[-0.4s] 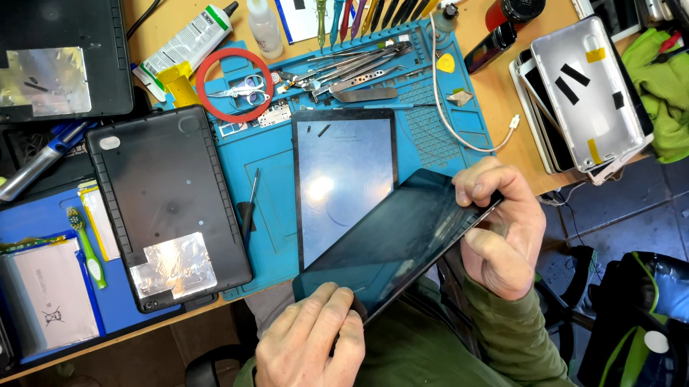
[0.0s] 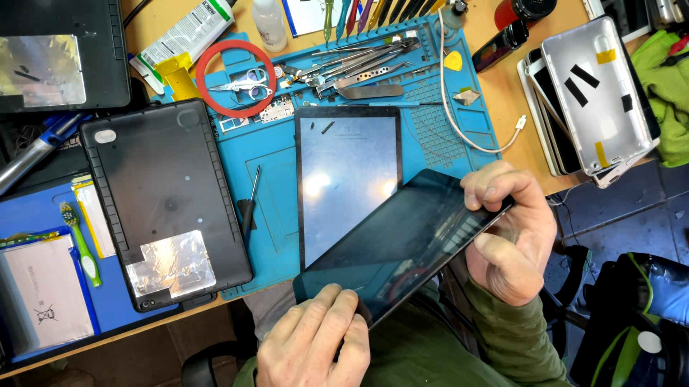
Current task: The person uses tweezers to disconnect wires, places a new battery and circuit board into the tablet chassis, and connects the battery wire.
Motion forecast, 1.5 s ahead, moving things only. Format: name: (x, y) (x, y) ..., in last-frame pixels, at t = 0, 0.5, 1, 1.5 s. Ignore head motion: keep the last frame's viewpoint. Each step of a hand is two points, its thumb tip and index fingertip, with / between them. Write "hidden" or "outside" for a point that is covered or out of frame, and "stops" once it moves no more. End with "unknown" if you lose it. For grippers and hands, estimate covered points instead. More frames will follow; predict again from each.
left hand: (356, 307)/(355, 328) (371, 322)/(363, 334) (372, 332)/(367, 335) (372, 336)/(368, 334)
right hand: (481, 250)/(491, 207) (493, 270)/(515, 226) (492, 275)/(518, 233) (492, 272)/(520, 230)

